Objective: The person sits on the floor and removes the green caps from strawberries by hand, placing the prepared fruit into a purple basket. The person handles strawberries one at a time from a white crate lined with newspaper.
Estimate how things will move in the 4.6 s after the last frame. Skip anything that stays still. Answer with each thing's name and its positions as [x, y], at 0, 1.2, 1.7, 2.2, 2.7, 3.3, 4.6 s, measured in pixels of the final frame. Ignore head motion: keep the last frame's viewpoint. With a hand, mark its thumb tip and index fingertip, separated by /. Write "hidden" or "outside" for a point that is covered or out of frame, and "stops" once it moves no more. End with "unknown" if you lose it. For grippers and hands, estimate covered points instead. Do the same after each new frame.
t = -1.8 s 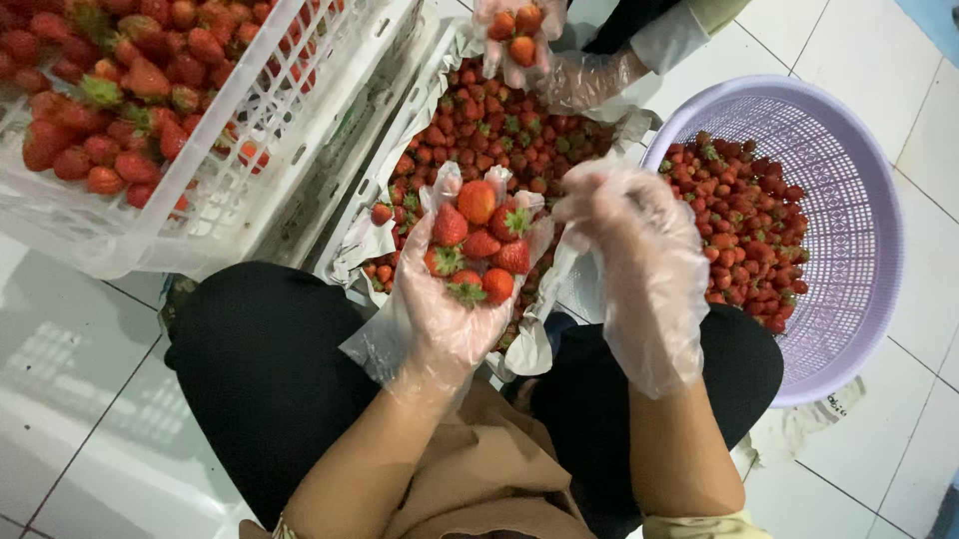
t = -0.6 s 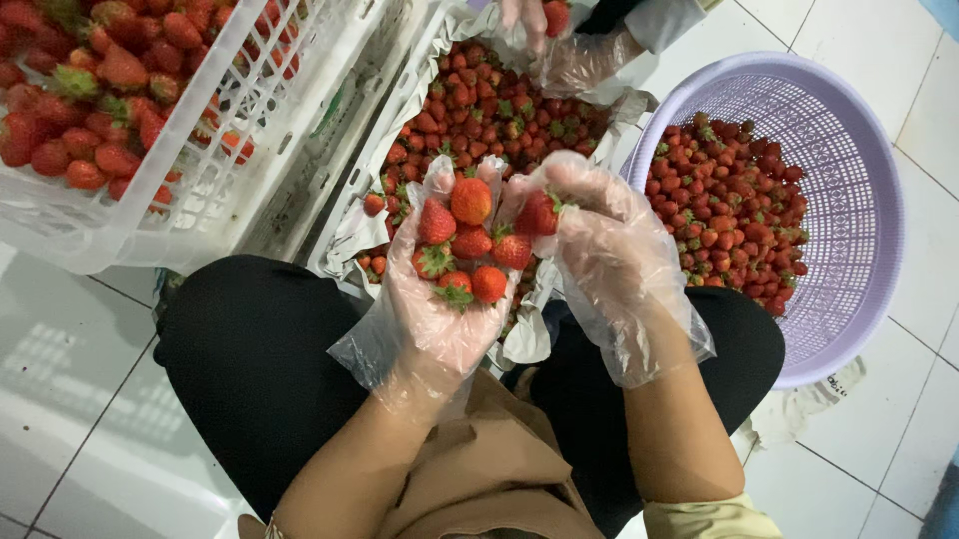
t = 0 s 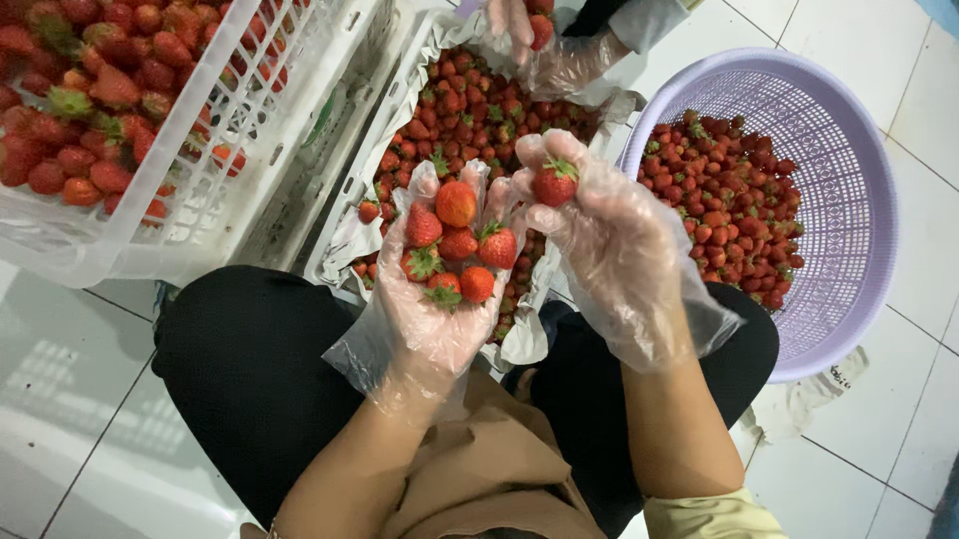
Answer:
round red strawberry: [554, 183] [565, 211] [568, 259] [720, 170] hidden hidden hidden
pointed red strawberry: [498, 246] [494, 242] [548, 228] [726, 152] hidden hidden hidden
orange-red strawberry: [456, 202] [451, 200] [455, 201] [449, 205] [457, 200] [469, 185] [520, 225]
left hand: [405, 214]/[425, 182] [397, 214]/[422, 180] [401, 219]/[427, 181] [397, 216]/[416, 184] [403, 217]/[430, 180] [398, 208]/[419, 165] [426, 211]/[454, 165]
right hand: [593, 182]/[553, 144] [556, 198]/[555, 180] [566, 184]/[517, 201] [779, 138]/[719, 139] [458, 251]/[472, 213] [497, 220]/[505, 213] [534, 205]/[540, 204]

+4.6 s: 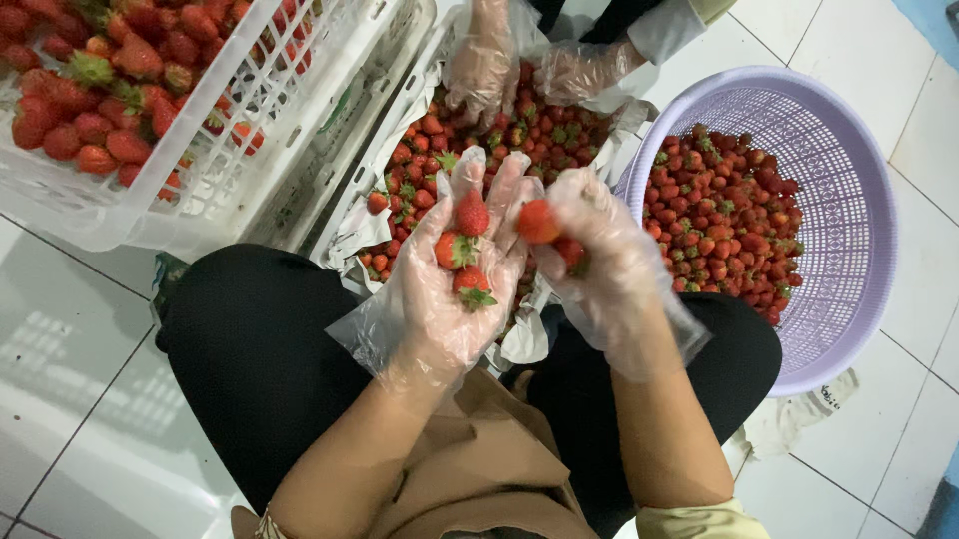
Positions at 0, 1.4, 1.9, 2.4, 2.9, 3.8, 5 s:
first handful of strawberries: [466, 252] [479, 272] [471, 270] [471, 267] [497, 234] hidden hidden
orange-red strawberry: [538, 220] [536, 201] [609, 205] hidden hidden hidden hidden
left hand: [445, 201]/[474, 159] [457, 197]/[507, 164] [439, 196]/[500, 157] [450, 201]/[479, 155] [419, 210]/[459, 170] [203, 172]/[242, 95] [222, 173]/[250, 105]
right hand: [553, 201]/[557, 201] [510, 215]/[531, 187] [623, 170]/[608, 170] [721, 148]/[747, 137] [514, 197]/[485, 188] [376, 268]/[378, 217] [406, 219]/[403, 190]

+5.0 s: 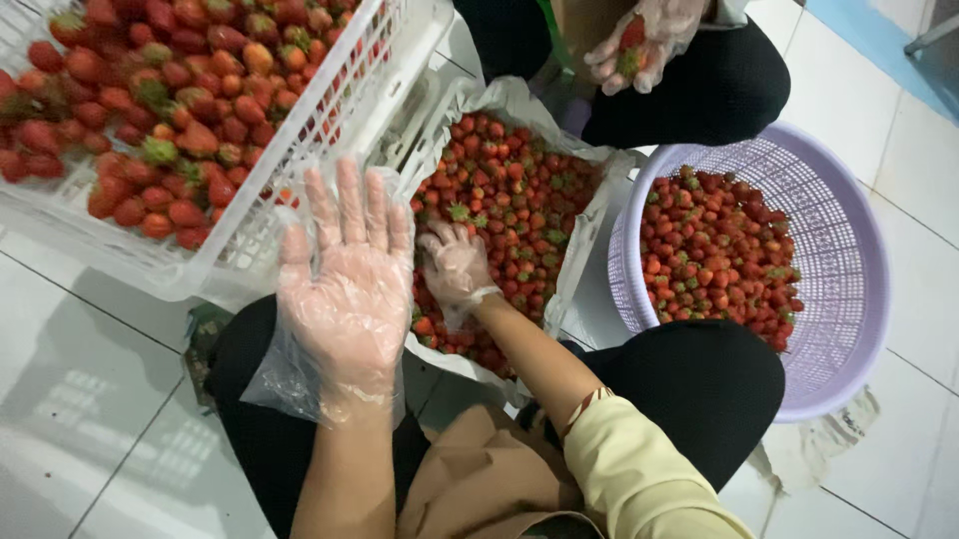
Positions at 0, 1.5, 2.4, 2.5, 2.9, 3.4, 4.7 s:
second handful of strawberries: hidden hidden [492, 286] [489, 288] [480, 277] [478, 275] [468, 279]
red strawberry with green cap: hidden hidden hidden hidden [517, 278] [536, 264] [537, 280]
left hand: [288, 225]/[310, 170] [317, 215]/[330, 164] [458, 244]/[491, 207] [469, 249]/[484, 207] [435, 233]/[461, 196] [435, 228]/[466, 189] [425, 236]/[455, 193]
right hand: [426, 261]/[422, 235] [435, 300]/[424, 270] [476, 303]/[465, 263] [474, 306]/[457, 269] [567, 235]/[544, 205] [550, 293]/[525, 251] [507, 260]/[500, 230]

